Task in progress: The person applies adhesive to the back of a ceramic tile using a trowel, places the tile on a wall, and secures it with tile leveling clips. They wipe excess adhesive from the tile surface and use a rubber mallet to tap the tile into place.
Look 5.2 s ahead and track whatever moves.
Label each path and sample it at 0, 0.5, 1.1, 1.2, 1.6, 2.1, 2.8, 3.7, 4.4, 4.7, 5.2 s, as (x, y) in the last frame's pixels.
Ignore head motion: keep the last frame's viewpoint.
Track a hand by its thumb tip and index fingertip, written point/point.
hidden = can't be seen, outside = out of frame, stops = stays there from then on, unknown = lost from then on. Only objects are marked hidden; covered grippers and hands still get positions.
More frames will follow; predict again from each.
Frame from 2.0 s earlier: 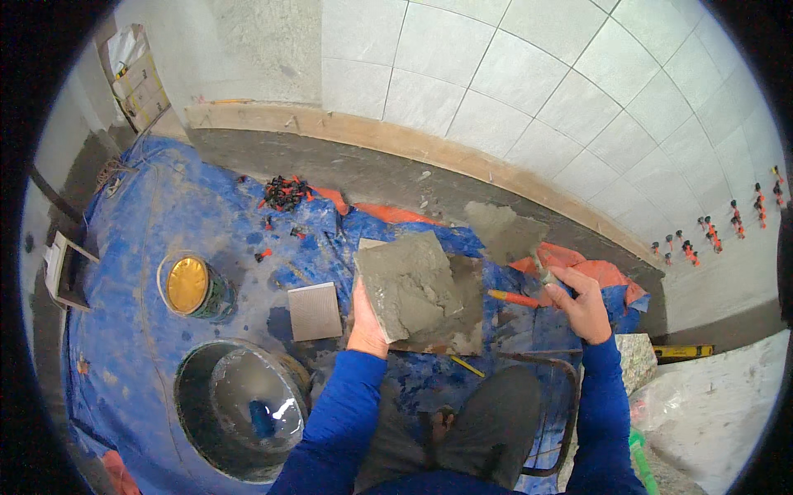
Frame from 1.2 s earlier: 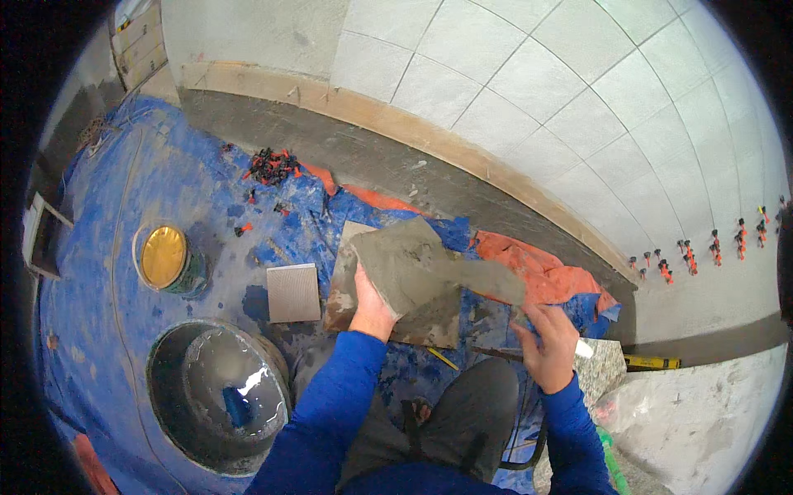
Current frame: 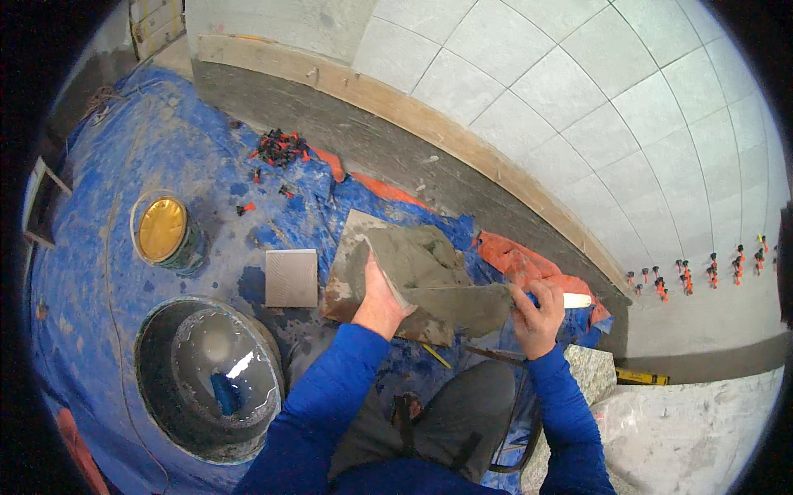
square ceramic tile coated with adhesive: (411, 264) (424, 273) (401, 250) (404, 252) (431, 275) (415, 262) (414, 275) (465, 279) (768, 237) (780, 243) hidden
trowel with white and blue handle: (493, 307) (496, 255) (488, 283) (491, 268) (492, 277) (492, 276) (470, 282) (461, 306) hidden hidden hidden
left hand: (378, 235)/(420, 227) (386, 238)/(428, 231) (365, 233)/(400, 218) (368, 234)/(403, 221) (389, 251)/(421, 242) (377, 245)/(407, 235) (368, 251)/(396, 241) (441, 221)/(461, 232) (772, 188)/(767, 205) unknown
right hand: (515, 305)/(512, 287) (520, 276)/(523, 251) (490, 319)/(500, 296) (500, 304)/(510, 283) (486, 293)/(496, 275) (492, 315)/(500, 293) (470, 303)/(475, 286) (467, 362)/(466, 353) unknown

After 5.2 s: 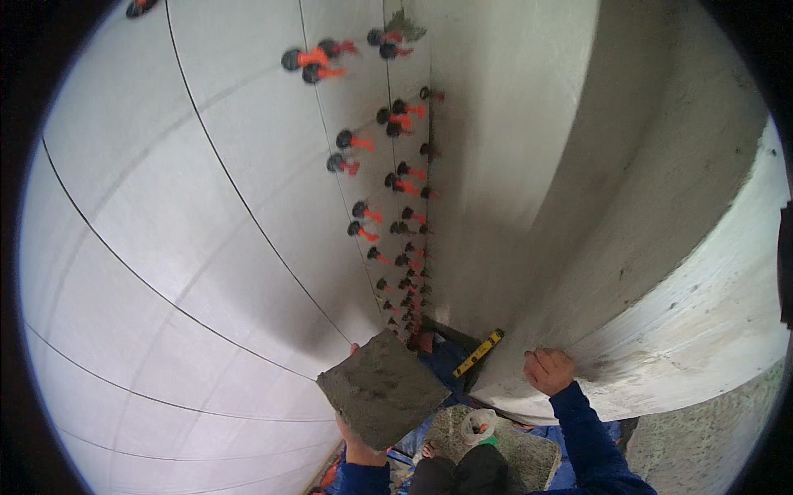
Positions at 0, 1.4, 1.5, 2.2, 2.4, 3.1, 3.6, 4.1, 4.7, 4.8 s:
square ceramic tile coated with adhesive: (383, 390) hidden hidden hidden hidden hidden outside (435, 7) (414, 12) (411, 13)

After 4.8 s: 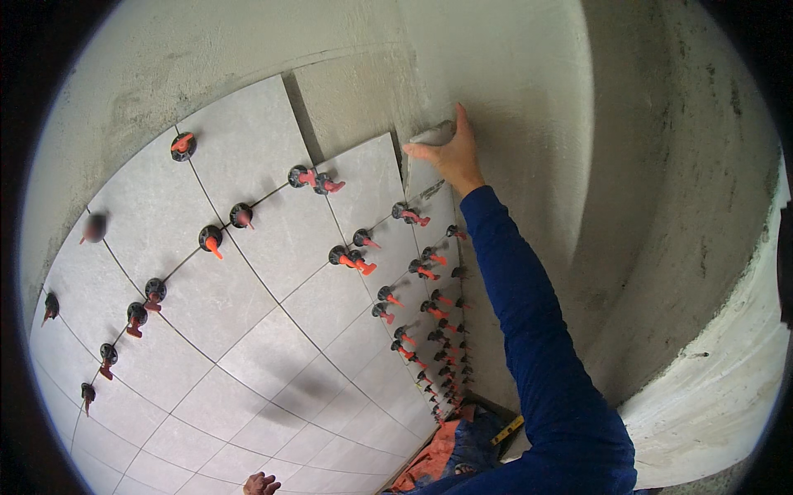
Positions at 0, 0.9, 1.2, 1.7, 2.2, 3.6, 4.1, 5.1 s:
square ceramic tile coated with adhesive: (428, 161) (421, 161) (418, 158) stops
left hand: (252, 492)/(254, 473) outside/(265, 477) outside/(267, 477) outside/(277, 483) outside/(286, 472) outside/(303, 471) (297, 493)/(308, 467) (379, 136)/(371, 127)
right hand: (406, 150)/(460, 107) (396, 147)/(434, 117) (391, 146)/(427, 116) (390, 146)/(420, 116) (400, 183)/(431, 146) (401, 197)/(437, 163) (396, 195)/(431, 156) (408, 198)/(440, 173)

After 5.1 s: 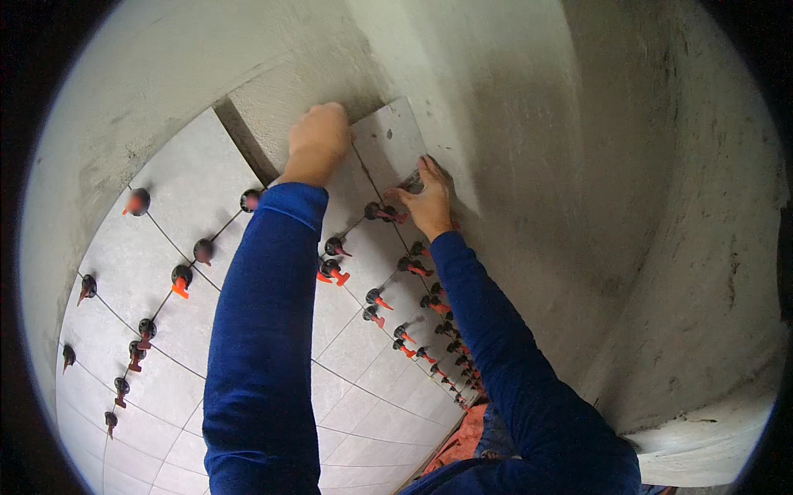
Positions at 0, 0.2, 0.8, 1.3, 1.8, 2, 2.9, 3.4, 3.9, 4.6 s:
left hand: (344, 134)/(335, 126) (344, 133)/(336, 126) (346, 134)/(335, 125) (346, 136)/(337, 128) (342, 135)/(333, 126) (343, 135)/(334, 127) (339, 131)/(333, 125) (341, 129)/(332, 124) (181, 318)/(162, 282) outside
right hand: (391, 191)/(423, 160) (389, 194)/(423, 160) (389, 196)/(424, 162) (398, 193)/(429, 163) (391, 111)/(388, 100) (391, 111)/(390, 103) (388, 109)/(390, 102) (390, 113)/(390, 98) (388, 188)/(379, 116) (418, 98)/(451, 77)

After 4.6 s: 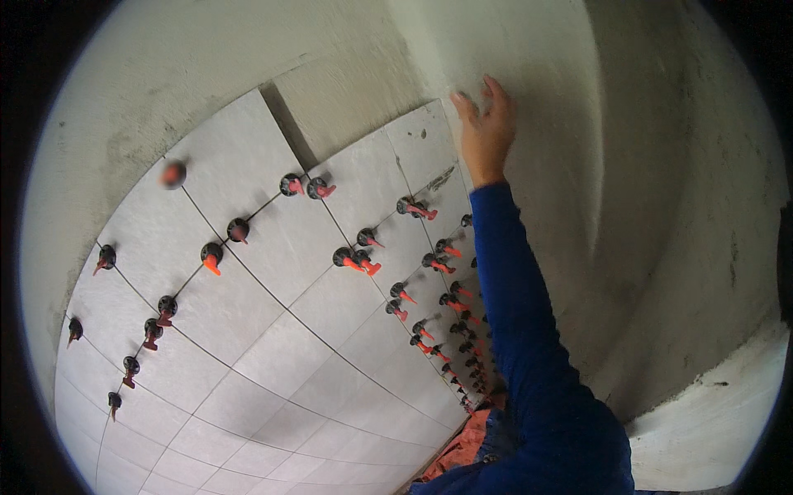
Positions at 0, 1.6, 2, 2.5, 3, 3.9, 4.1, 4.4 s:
right hand: (453, 102)/(484, 85) (492, 434)/(493, 418) (499, 450)/(499, 435) (502, 466)/(499, 455) outside outside outside outside

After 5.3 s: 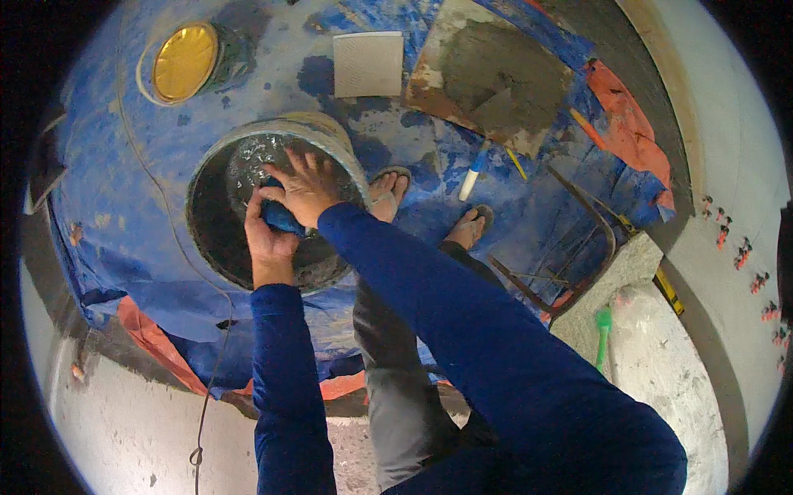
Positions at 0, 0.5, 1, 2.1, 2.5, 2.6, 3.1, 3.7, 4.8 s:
blue sponge: (280, 210) hidden hidden (212, 269) (189, 303) (180, 333) hidden hidden hidden
left hand: (256, 189)/(277, 176) (295, 167)/(305, 164) (708, 425)/(733, 368) (224, 258)/(198, 214) (165, 209)/(190, 213) (161, 164)/(186, 165) unknown
right hand: (264, 195)/(264, 169) (220, 297)/(211, 260) (704, 421)/(728, 375) (535, 481)/(546, 470) (570, 474)/(576, 467) (592, 470)/(596, 465) (749, 407)/(754, 380) unknown

